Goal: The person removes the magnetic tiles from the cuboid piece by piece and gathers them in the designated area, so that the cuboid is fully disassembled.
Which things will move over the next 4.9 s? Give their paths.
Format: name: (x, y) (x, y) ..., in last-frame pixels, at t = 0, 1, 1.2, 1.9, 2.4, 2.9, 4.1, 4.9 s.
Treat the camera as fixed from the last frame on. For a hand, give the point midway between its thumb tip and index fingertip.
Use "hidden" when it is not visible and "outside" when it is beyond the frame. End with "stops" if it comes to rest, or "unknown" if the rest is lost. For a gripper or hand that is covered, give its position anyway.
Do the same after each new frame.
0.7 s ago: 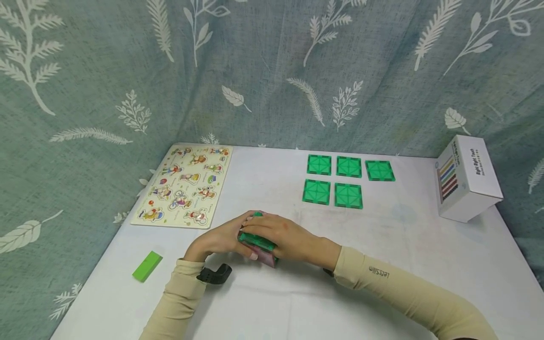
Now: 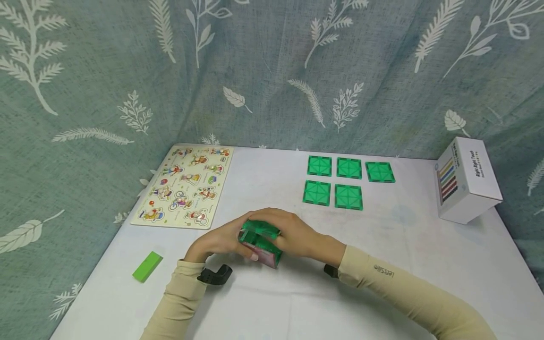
green square magnetic tile: (261, 231) (271, 206) (273, 204) (277, 202) (277, 203) (278, 202) (299, 192) (348, 183)
right hand: (250, 225) (259, 211) (259, 210) (264, 210) (264, 209) (266, 210) (288, 200) (342, 190)

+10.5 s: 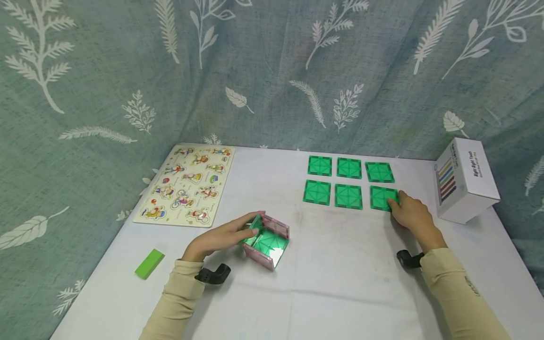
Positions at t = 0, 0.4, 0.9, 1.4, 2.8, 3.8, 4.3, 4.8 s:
right hand: (386, 195) (389, 195) (366, 193) (319, 208) (260, 223) stops

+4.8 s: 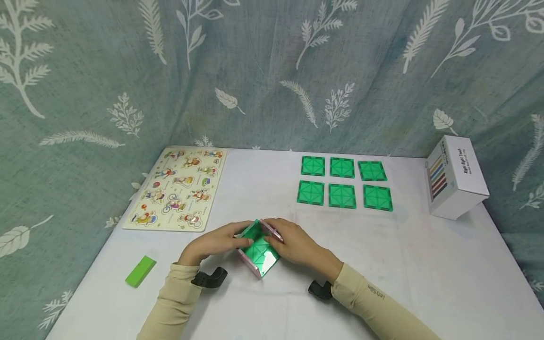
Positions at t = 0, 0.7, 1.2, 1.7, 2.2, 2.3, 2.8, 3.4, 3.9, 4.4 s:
pink square magnetic tile: (271, 230) (272, 230) (272, 230) (273, 230) (273, 230) (274, 230) (276, 226) (285, 221) (296, 224) (303, 224)
right hand: (253, 229) (254, 229) (255, 230) (256, 231) (256, 231) (257, 231) (261, 227) (275, 226) (287, 219) (290, 217)

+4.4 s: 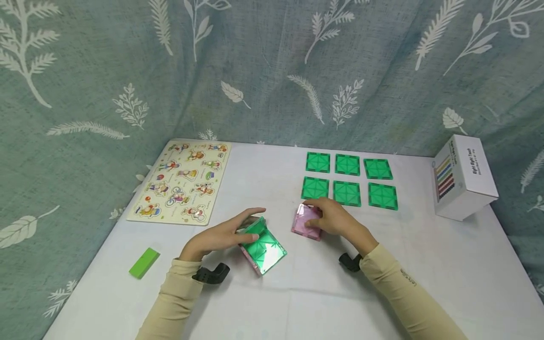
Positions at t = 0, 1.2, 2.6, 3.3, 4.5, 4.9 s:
pink square magnetic tile: (252, 261) (250, 262) (252, 267) (251, 268) (266, 269) (272, 266)
left hand: (252, 223) (246, 239) (239, 240) (238, 239) (251, 245) (256, 245)
right hand: (294, 213) (299, 217) (299, 218) (297, 211) (262, 259) (259, 268)

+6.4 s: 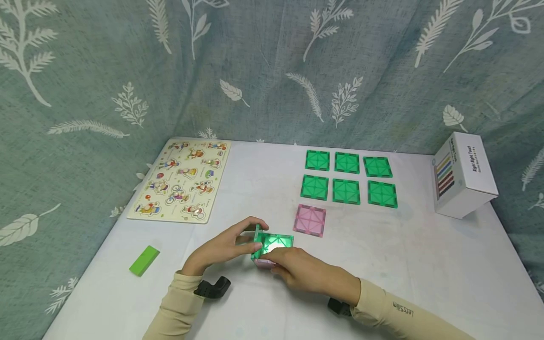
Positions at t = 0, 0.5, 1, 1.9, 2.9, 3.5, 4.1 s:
pink square magnetic tile: (267, 263) (267, 268) (266, 274) (269, 281) (288, 282) (327, 256) (346, 228)
right hand: (256, 265) (255, 271) (252, 275) (259, 279) (278, 279) (315, 255) (339, 228)

